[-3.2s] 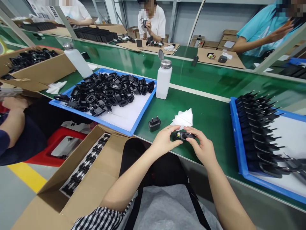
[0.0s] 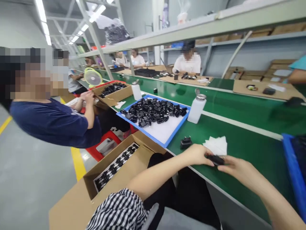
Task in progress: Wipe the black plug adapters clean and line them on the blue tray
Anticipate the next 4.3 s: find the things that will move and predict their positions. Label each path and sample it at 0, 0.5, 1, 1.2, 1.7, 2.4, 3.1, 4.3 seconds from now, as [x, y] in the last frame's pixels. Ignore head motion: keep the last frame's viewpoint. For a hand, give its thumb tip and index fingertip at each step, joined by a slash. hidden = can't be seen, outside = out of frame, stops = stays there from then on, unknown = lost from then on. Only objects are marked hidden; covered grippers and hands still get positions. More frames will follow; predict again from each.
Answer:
black plug adapter: [215, 160] [215, 158] [210, 158] [207, 155] [200, 151] [211, 163] [203, 156] [178, 149]
left hand: [214, 166]/[213, 157] [209, 164]/[210, 158] [211, 162]/[211, 152] [207, 157]/[206, 147] [201, 159]/[194, 142] [225, 183]/[207, 154] [210, 173]/[199, 146] [181, 156]/[169, 142]

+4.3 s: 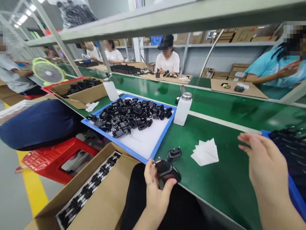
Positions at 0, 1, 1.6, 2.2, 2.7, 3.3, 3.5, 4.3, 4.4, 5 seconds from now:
black plug adapter: [167, 171] [175, 152] [176, 143] stops
black adapter body: [177, 100] [194, 102] [218, 98] [220, 120] [193, 172] [191, 177] [193, 175] [190, 173] [189, 172] [192, 170]
black two-pin plug cap: hidden hidden hidden hidden [130, 130] [173, 165] [181, 170] [194, 165] stops
left hand: [171, 179]/[154, 161] [174, 150]/[166, 138] [147, 136]/[139, 127] [133, 135]/[133, 129] [131, 133]/[130, 125] [169, 160]/[169, 159] [184, 166]/[179, 166] [190, 177]/[182, 158] [193, 178]/[184, 158] [190, 172]/[187, 161]
right hand: [249, 137]/[241, 136] [188, 103]/[197, 98] [202, 107]/[234, 80] [213, 130]/[200, 141] [182, 166]/[193, 148] [188, 179]/[188, 158] [192, 178]/[188, 153] [201, 167]/[196, 164] [198, 167]/[192, 164] [195, 171]/[191, 163]

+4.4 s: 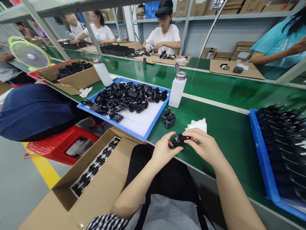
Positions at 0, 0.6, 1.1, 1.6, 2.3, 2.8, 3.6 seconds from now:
black adapter body: [178, 141] [182, 140] [185, 138] [184, 138] [184, 138] [180, 140] [172, 162]
black two-pin plug cap: [181, 138] [183, 138] hidden hidden hidden [182, 137] [172, 145]
left hand: [182, 148]/[176, 133] [180, 144]/[178, 135] [180, 143]/[179, 140] [180, 145]/[177, 140] [180, 145]/[178, 140] [179, 148]/[179, 134] [183, 189]/[176, 147]
right hand: [187, 138]/[181, 136] [184, 142]/[182, 137] [187, 143]/[185, 139] [187, 143]/[184, 138] [188, 143]/[185, 141] [186, 143]/[180, 135] [169, 164]/[177, 157]

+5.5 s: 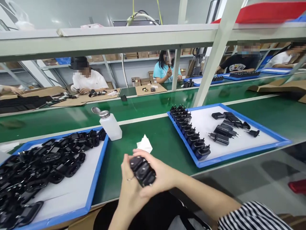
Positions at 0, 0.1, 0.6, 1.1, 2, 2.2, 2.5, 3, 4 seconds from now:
black plug adapter: [142, 171] [163, 166] [212, 112] [205, 116] hidden hidden hidden hidden hidden
black plug adapter: [136, 163] [156, 158] [211, 106] [203, 110] hidden hidden hidden hidden hidden
black adapter body: [149, 178] [172, 175] [219, 114] [212, 115] [203, 120] [205, 122] [202, 122] [203, 121] [204, 123]
black two-pin plug cap: [149, 177] [170, 174] hidden hidden hidden hidden hidden hidden hidden
black plug adapter: [220, 139] [220, 139] [220, 139] [220, 139] [220, 139] [220, 139] [220, 139] [220, 139] [227, 136]
right hand: [139, 197]/[132, 154] [159, 184]/[153, 148] [208, 110]/[207, 101] [201, 115]/[200, 108] [199, 127]/[197, 120] [200, 130]/[196, 129] [201, 130]/[198, 132] [200, 132]/[197, 128] [220, 140]/[224, 133]

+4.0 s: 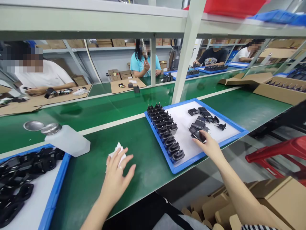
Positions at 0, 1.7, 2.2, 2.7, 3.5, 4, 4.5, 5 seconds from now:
black plug adapter: [199, 136] [180, 137] stops
black adapter body: hidden hidden [205, 114] [213, 119] [136, 178] [128, 183] stops
black two-pin plug cap: hidden hidden hidden hidden [139, 173] [131, 177] stops
right hand: [193, 140]/[197, 131] [181, 140]/[181, 136] [203, 115]/[208, 114] [205, 114]/[210, 115] [133, 182]/[136, 165] [135, 176]/[132, 173] [130, 173]/[130, 171] [133, 174]/[132, 171]

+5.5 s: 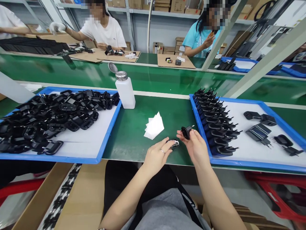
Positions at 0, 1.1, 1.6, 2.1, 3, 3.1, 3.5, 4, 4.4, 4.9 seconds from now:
black adapter body: [174, 144] [173, 145] [173, 146] [177, 143] [176, 147] [175, 147] [177, 146] [177, 145] [205, 158] [237, 141]
black two-pin plug cap: [185, 133] [175, 142] [174, 143] [175, 143] [176, 144] [176, 145] [178, 144] [177, 143] [209, 157] [239, 140]
left hand: [170, 149]/[174, 141] [170, 148]/[170, 138] [171, 148]/[171, 138] [170, 149]/[170, 145] [174, 154]/[169, 149] [174, 154]/[169, 150] [174, 154]/[171, 150] [178, 150]/[175, 147] [169, 158]/[168, 140] [150, 152]/[147, 146]
right hand: [190, 129]/[186, 131] [175, 146]/[172, 137] [174, 147]/[169, 141] [176, 148]/[175, 145] [178, 150]/[180, 151] [178, 150]/[179, 151] [176, 151]/[175, 150] [176, 148]/[176, 146] [217, 159]/[215, 153] [240, 144]/[240, 136]

